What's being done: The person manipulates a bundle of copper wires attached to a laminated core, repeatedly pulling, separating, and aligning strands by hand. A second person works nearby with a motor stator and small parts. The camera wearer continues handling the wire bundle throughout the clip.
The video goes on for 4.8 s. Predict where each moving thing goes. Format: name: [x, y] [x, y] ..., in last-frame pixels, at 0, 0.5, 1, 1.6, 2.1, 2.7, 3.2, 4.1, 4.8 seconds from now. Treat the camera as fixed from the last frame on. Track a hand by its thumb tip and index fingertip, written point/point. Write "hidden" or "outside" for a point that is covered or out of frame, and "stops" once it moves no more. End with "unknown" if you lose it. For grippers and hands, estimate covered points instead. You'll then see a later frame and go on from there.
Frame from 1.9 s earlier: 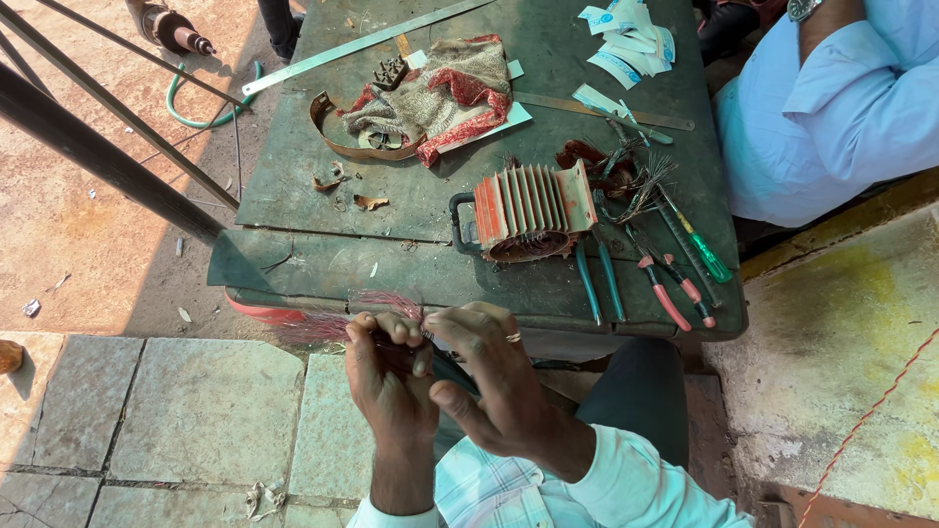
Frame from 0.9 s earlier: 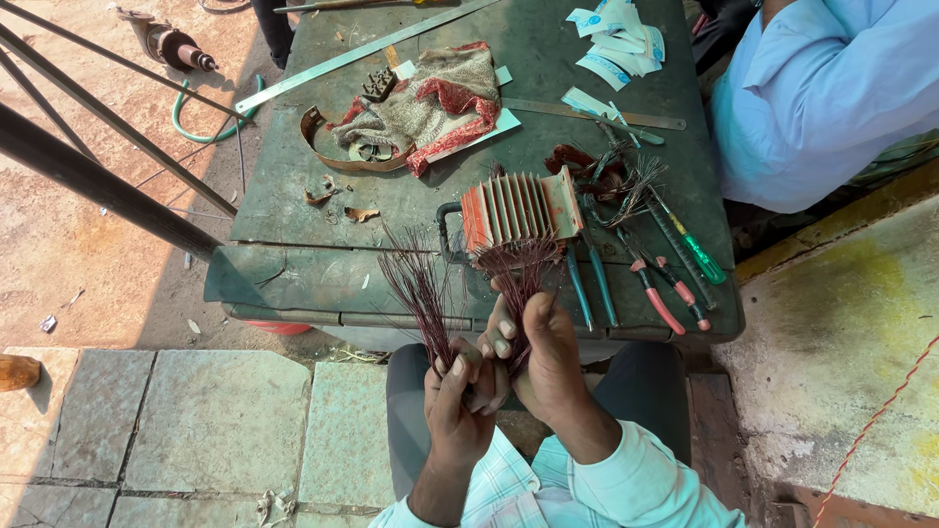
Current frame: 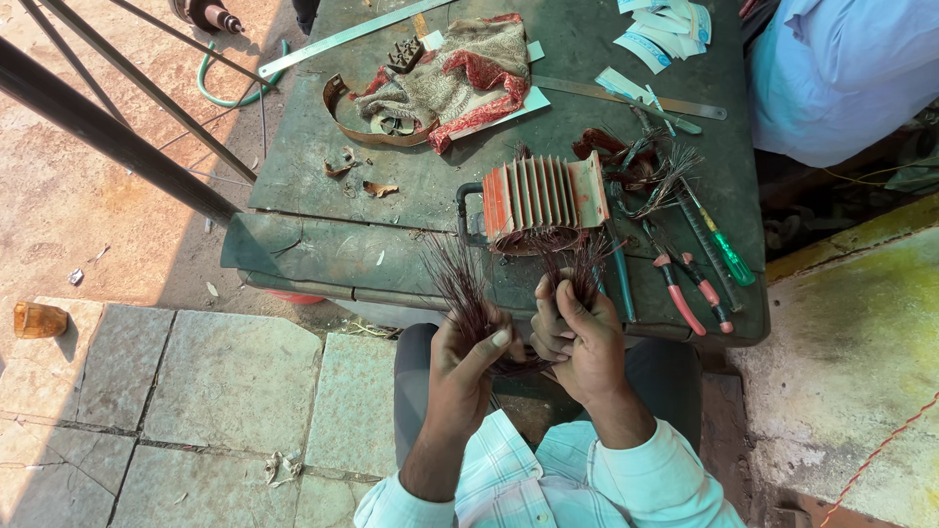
bundle of copper wires: [516, 367] [513, 361] [528, 372] [513, 380] [524, 368] [515, 363] [478, 335] [501, 333] [486, 341]
left hand: [502, 337]/[495, 327] [459, 318]/[450, 342] [510, 330]/[486, 352] [488, 326]/[480, 362] [500, 326]/[504, 361] [489, 353]/[521, 339] [456, 343]/[480, 345] [488, 351]/[493, 342] [459, 345]/[476, 356]
right hand: [576, 285]/[547, 297] [574, 327]/[562, 333] [574, 297]/[565, 320] [557, 320]/[552, 355] [565, 308]/[561, 344] [608, 291]/[589, 323] [541, 404]/[518, 380] [586, 308]/[587, 261] [596, 295]/[598, 262]

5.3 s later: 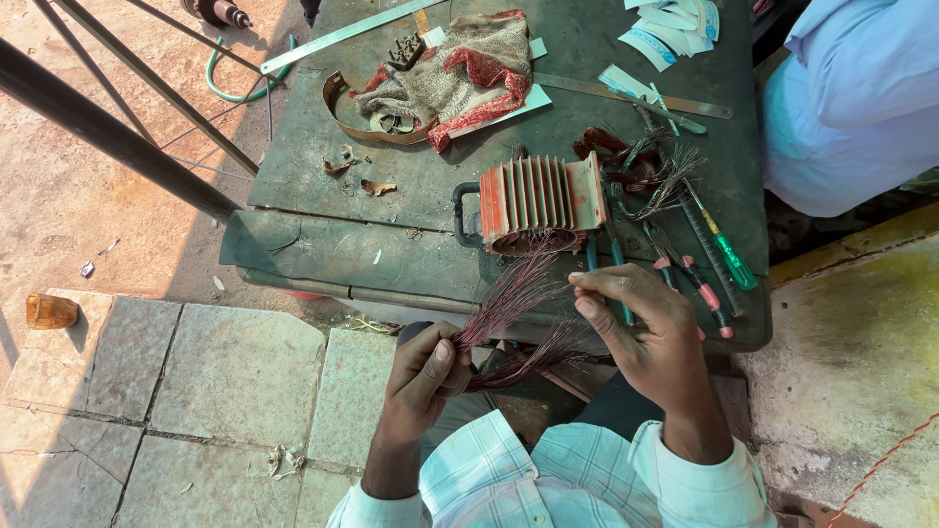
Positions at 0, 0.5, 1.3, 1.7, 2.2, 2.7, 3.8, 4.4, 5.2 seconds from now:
bundle of copper wires: [477, 340] [481, 352] [530, 389] [492, 344] [479, 336] [484, 325] [535, 371] [548, 367] [549, 346]
left hand: [443, 342]/[465, 360] [437, 350]/[460, 373] [509, 412]/[516, 387] [457, 355]/[479, 347] [445, 341]/[477, 348] [484, 335]/[487, 319] [544, 406]/[544, 386] [533, 379]/[539, 351] [545, 360]/[532, 345]
right hand: [580, 305]/[579, 278] [570, 315]/[568, 303] [585, 314]/[586, 303] [570, 349]/[570, 336] [556, 344]/[556, 330] [561, 357]/[562, 345] [545, 335]/[549, 302] [558, 370]/[561, 363] [556, 332]/[565, 325]

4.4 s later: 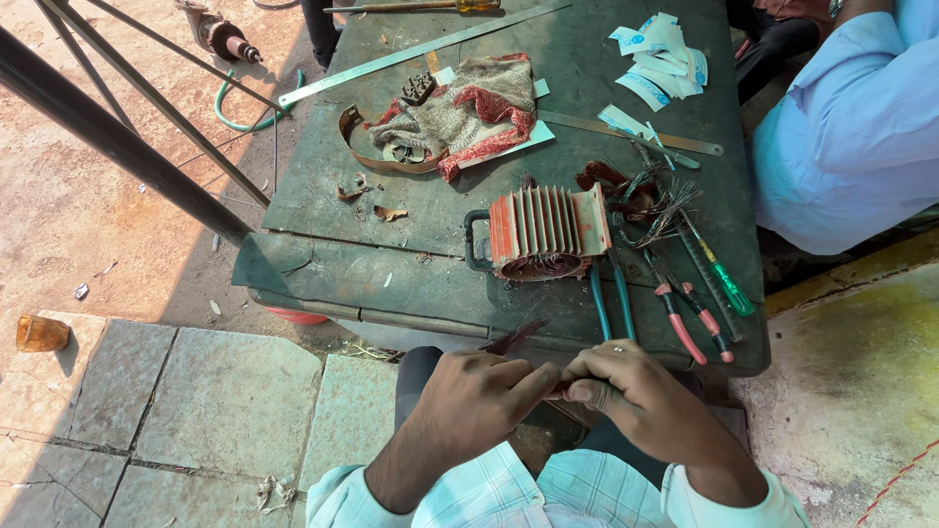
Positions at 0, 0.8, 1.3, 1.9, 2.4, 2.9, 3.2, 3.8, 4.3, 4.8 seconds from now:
bundle of copper wires: [558, 389] [558, 367] [551, 364] [571, 383] [599, 377] [612, 373] [620, 385] [605, 374] [524, 328] [538, 384]
left hand: [543, 400]/[549, 372] [554, 381]/[542, 366] [552, 380]/[551, 362] [559, 400]/[563, 375] [602, 392]/[599, 378] [611, 385]/[605, 367] [613, 392]/[618, 371] [600, 389]/[600, 364] [501, 322]/[516, 329] [498, 345]/[514, 367]
right hand: [567, 391]/[569, 385] [566, 353]/[574, 347] [570, 371]/[576, 347] [585, 397]/[578, 372] [602, 376]/[607, 367] [622, 372]/[619, 375] [623, 362]/[627, 403] [612, 376]/[609, 363] [693, 352]/[711, 328] [664, 348]/[635, 389]

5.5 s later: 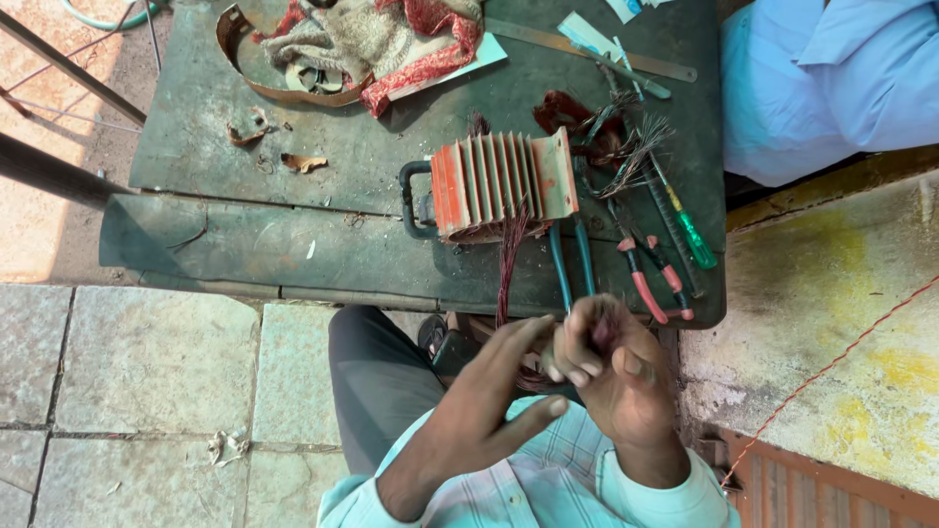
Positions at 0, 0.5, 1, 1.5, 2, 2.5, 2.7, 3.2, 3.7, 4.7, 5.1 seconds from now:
bundle of copper wires: [540, 374] [550, 418] [527, 380] [523, 372] [504, 364] [499, 357] [505, 360] [494, 358] stops
left hand: [548, 408]/[535, 330] [557, 472]/[542, 446] [550, 414]/[537, 379] [539, 401]/[535, 372] [522, 387]/[524, 365] [511, 376]/[510, 351] [516, 380]/[512, 353] [501, 376]/[504, 360] [505, 379]/[508, 361] [500, 378]/[499, 353] [500, 378]/[501, 358]
right hand: [627, 359]/[578, 329] [584, 410]/[536, 342] [578, 399]/[556, 323] [544, 376]/[550, 366] [574, 347]/[570, 331] [552, 360]/[549, 329] [552, 356]/[546, 334] [589, 346]/[566, 336] [559, 356]/[545, 336] [585, 341]/[564, 358] [540, 368]/[527, 349]

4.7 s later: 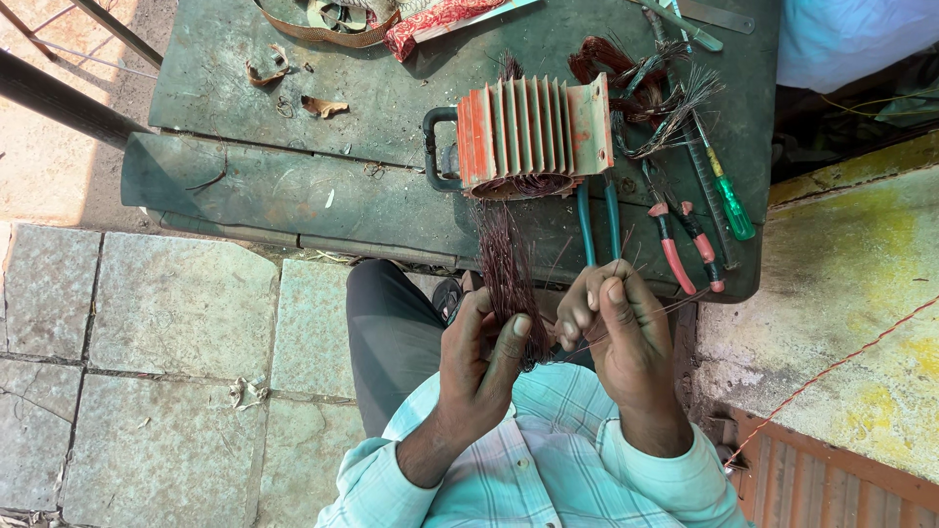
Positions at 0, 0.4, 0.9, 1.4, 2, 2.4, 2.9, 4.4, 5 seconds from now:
right hand: [616, 288]/[591, 305] [564, 315]/[551, 295] [569, 308]/[560, 302] [568, 307]/[565, 297] [602, 286]/[595, 281] [582, 298]/[559, 269] [572, 301]/[553, 290] [600, 291]/[592, 286] [582, 303]/[572, 298]

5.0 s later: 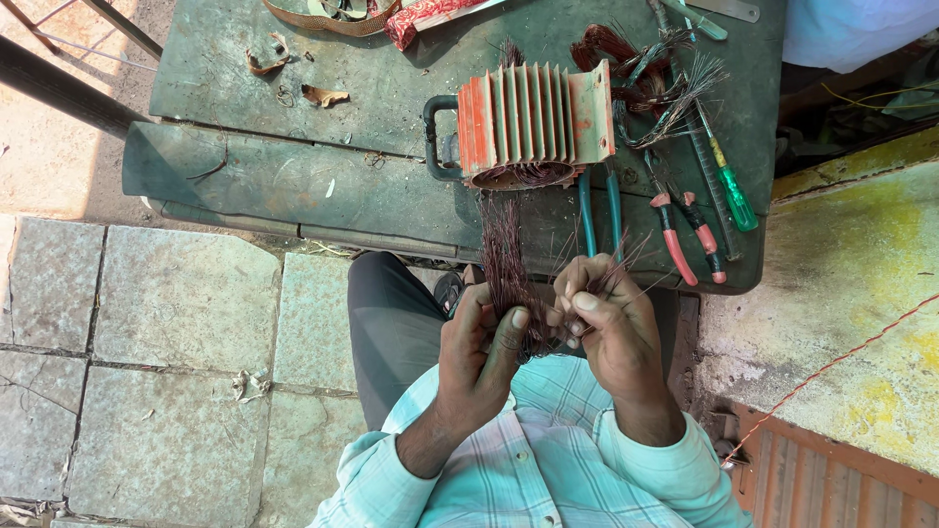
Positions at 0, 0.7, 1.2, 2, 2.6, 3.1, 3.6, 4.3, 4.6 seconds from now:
right hand: [582, 296]/[573, 291] [564, 296]/[554, 291] [583, 298]/[568, 284] [565, 297]/[556, 292] [574, 288]/[556, 270] [563, 298]/[557, 286] [570, 300]/[563, 291] [559, 297]/[550, 290] [587, 282]/[575, 297]

